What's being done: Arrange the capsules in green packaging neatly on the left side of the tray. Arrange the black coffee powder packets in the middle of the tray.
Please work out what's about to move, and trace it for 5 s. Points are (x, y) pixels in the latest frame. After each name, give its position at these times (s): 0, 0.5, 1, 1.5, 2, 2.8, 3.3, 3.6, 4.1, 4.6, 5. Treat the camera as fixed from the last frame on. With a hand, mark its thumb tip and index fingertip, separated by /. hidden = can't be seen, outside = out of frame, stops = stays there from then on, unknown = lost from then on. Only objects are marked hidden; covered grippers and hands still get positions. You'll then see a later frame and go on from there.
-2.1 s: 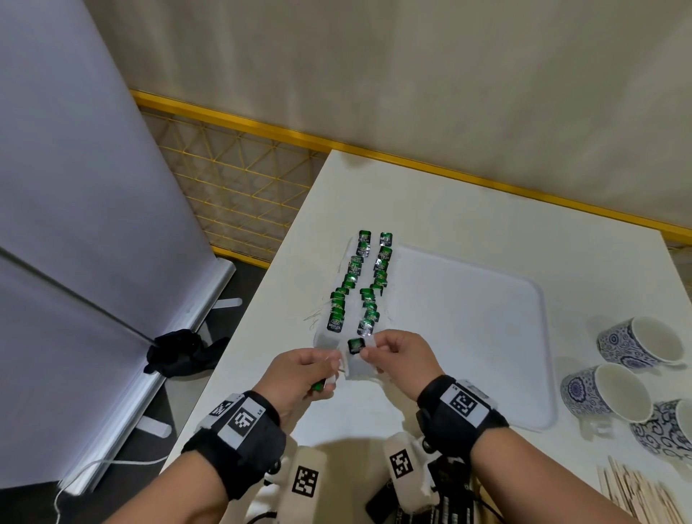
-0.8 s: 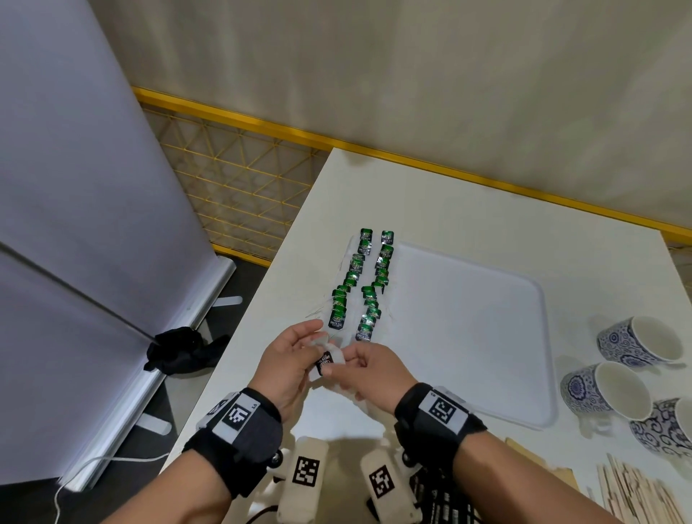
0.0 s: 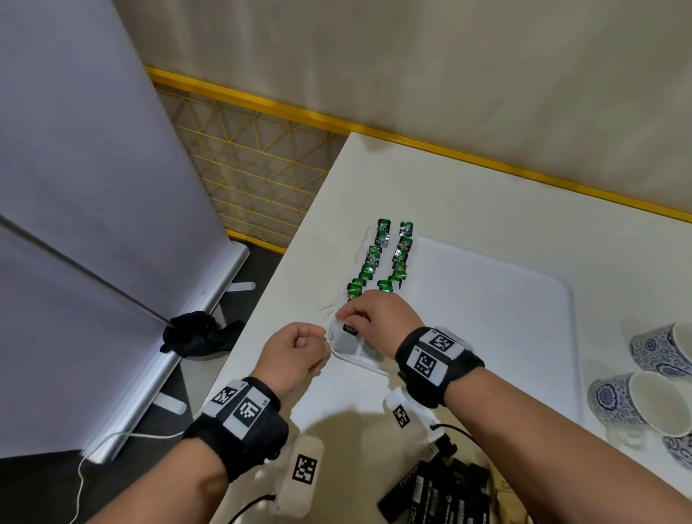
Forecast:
bunch of black coffee packets: (441, 495) (441, 495) (441, 495) (441, 495) (441, 495) (441, 495) (441, 495) (421, 487) (413, 461) (410, 429) (401, 416)
left hand: (324, 346)/(323, 337) (338, 320)/(335, 306) (339, 293)/(341, 280) (340, 277)/(346, 266) (351, 264)/(363, 258) (345, 261)/(353, 250) (375, 367)/(376, 370) (406, 486)/(397, 448) outside/(415, 515) outside/(441, 519) (452, 517)/(447, 512)
right hand: (347, 312)/(336, 313) (404, 307)/(398, 296) (404, 307)/(409, 292) (423, 289)/(427, 266) (429, 283)/(430, 259) (441, 275)/(435, 251) (493, 407)/(479, 397) outside/(491, 507) outside/(478, 522) outside/(438, 504) outside/(430, 512)

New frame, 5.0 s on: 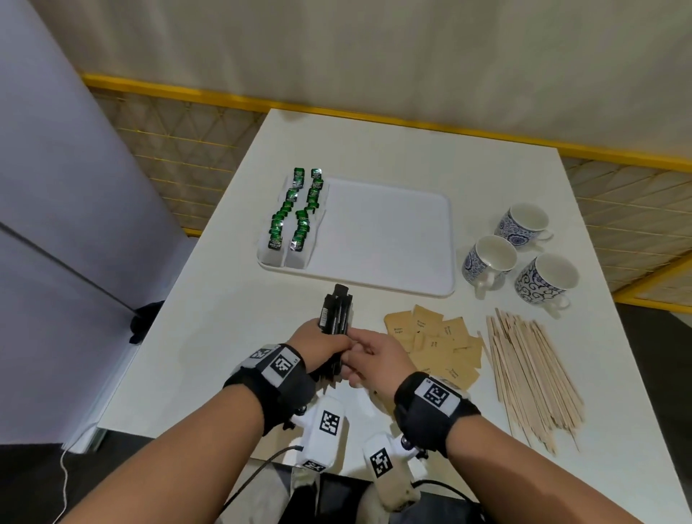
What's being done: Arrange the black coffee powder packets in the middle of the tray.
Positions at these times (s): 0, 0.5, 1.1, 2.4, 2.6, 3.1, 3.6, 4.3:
bunch of black coffee packets: (335, 322) (349, 314) (323, 325) (326, 311) (326, 308) (329, 303) (310, 253) (323, 259)
black coffee powder packet: hidden hidden hidden hidden hidden (321, 246) (348, 249) (325, 269)
left hand: (351, 346)/(349, 345) (324, 320)/(331, 288) (305, 310)/(328, 255) (303, 306)/(304, 291) (304, 304)/(308, 291) (305, 295)/(308, 290) (294, 256)/(295, 251) (304, 269)/(305, 257)
right hand: (347, 360)/(333, 342) (328, 301)/(344, 295) (308, 321)/(312, 315) (321, 271)/(316, 269) (325, 263)/(318, 263) (351, 242)/(344, 242) (382, 279)/(372, 272) (357, 282)/(355, 264)

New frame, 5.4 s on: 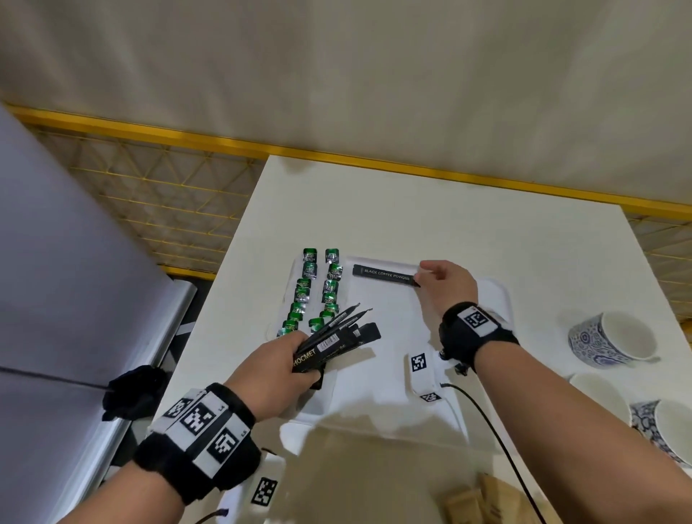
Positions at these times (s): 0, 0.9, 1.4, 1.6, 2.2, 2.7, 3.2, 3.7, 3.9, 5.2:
bunch of black coffee packets: (333, 340) (347, 349) (354, 412) (357, 423) (323, 393) (308, 340) (318, 350) (311, 353) (316, 351) (337, 397)
black coffee powder packet: hidden hidden hidden (361, 405) (391, 342) (357, 396) (356, 401) (393, 314) (385, 299) (383, 294)
left hand: (319, 369)/(322, 351) (328, 371)/(329, 359) (333, 427)/(339, 416) (338, 445)/(342, 433) (323, 420)/(322, 415) (318, 371)/(320, 376) (321, 388)/(316, 381) (308, 388)/(309, 383) (313, 387)/(313, 381) (331, 432)/(335, 415)
right hand: (421, 272)/(420, 265) (393, 273)/(385, 274) (380, 392)/(371, 383) (384, 398)/(375, 399) (436, 348)/(428, 340) (400, 397)/(394, 390) (398, 406)/(389, 392) (430, 321)/(424, 312) (419, 302)/(419, 295) (374, 352)/(370, 352)

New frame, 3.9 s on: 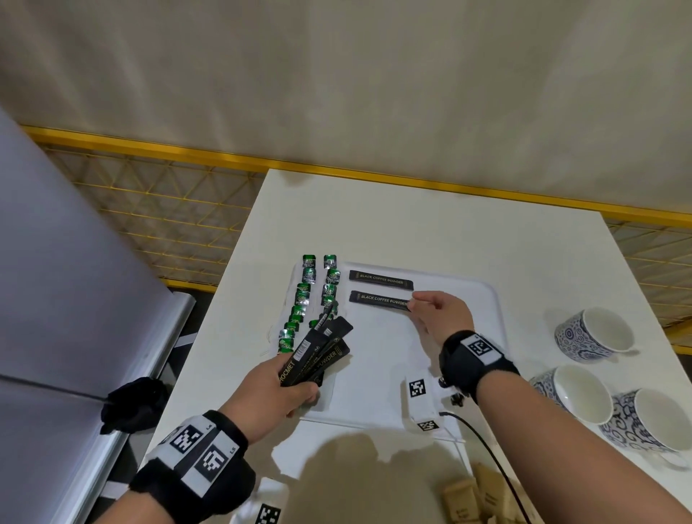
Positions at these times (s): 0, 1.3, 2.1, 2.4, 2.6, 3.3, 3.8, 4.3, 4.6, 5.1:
bunch of black coffee packets: (317, 349) (337, 392) (321, 352) (313, 347) (316, 349) (307, 345) stops
black coffee powder packet: hidden (351, 364) (367, 394) (366, 394) (359, 398) (389, 342) (376, 312) (373, 308) stops
left hand: (314, 383)/(314, 377) (333, 424)/(336, 408) (337, 386)/(335, 397) (329, 396)/(322, 389) (327, 396)/(317, 388) (318, 385)/(311, 383) (317, 382)/(310, 375) stops
right hand: (413, 303)/(413, 297) (372, 347)/(367, 347) (402, 390)/(398, 383) (404, 397)/(395, 383) (405, 395)/(395, 380) (426, 353)/(422, 344) (412, 312)/(405, 309) (386, 312)/(382, 304) stops

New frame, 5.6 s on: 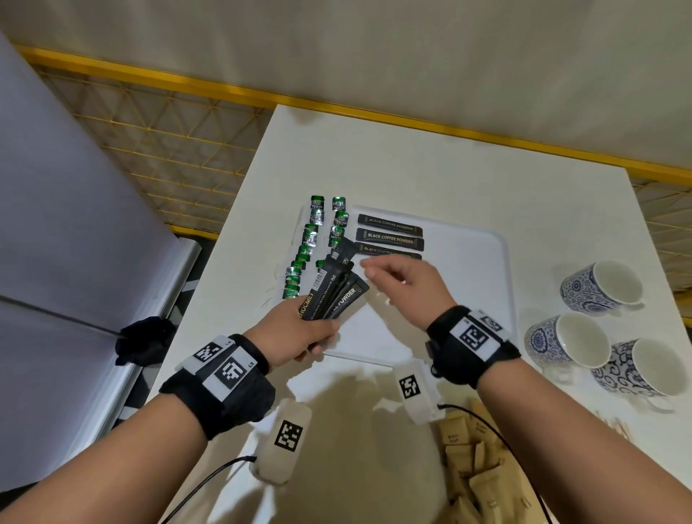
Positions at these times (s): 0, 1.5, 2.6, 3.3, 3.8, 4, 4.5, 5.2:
bunch of black coffee packets: (333, 287) (316, 281) (317, 283) (309, 280) stops
black coffee powder packet: hidden hidden (356, 307) (396, 287) (384, 286) (381, 286) (381, 283) (379, 279)
left hand: (336, 322)/(333, 323) (324, 313)/(328, 314) (329, 324)/(331, 330) (325, 308)/(326, 318) stops
right hand: (368, 270)/(360, 263) (404, 273)/(397, 267) (383, 296)/(378, 302) (431, 297)/(425, 294) (407, 293)/(400, 289) (401, 288)/(395, 286) (402, 289)/(399, 284) (399, 281)/(390, 279)

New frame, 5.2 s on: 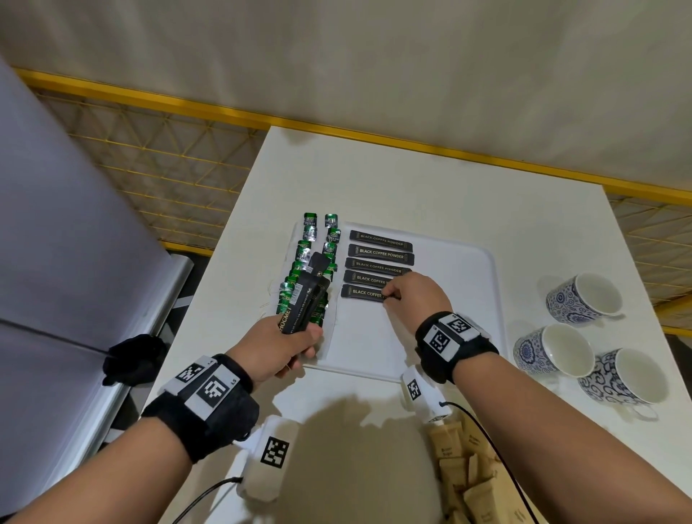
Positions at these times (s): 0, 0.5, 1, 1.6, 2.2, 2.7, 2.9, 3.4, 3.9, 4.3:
bunch of black coffee packets: (305, 297) (311, 300) (321, 309) (306, 290) (307, 298) (308, 300) (312, 300) (315, 306) (303, 298) (311, 299)
black coffee powder packet: hidden hidden (361, 347) (377, 339) (377, 320) (371, 313) (371, 314) (375, 329) stops
black coffee powder packet: hidden hidden hidden hidden hidden hidden hidden (343, 329) (380, 322) (373, 327)
left hand: (318, 327)/(320, 335) (328, 333)/(331, 338) (337, 347)/(338, 353) (323, 319)/(323, 328) (323, 326)/(319, 336) (324, 328)/(317, 338) (329, 329)/(316, 340) (333, 344)/(331, 353) (321, 325)/(309, 343) (327, 312)/(300, 343)
right hand: (390, 295)/(382, 293) (376, 287)/(369, 287) (373, 314)/(368, 307) (403, 327)/(396, 323) (400, 310)/(399, 307) (383, 315)/(377, 308) (381, 309)/(376, 304) (365, 313)/(358, 310) (416, 327)/(409, 326) (406, 318)/(405, 311)

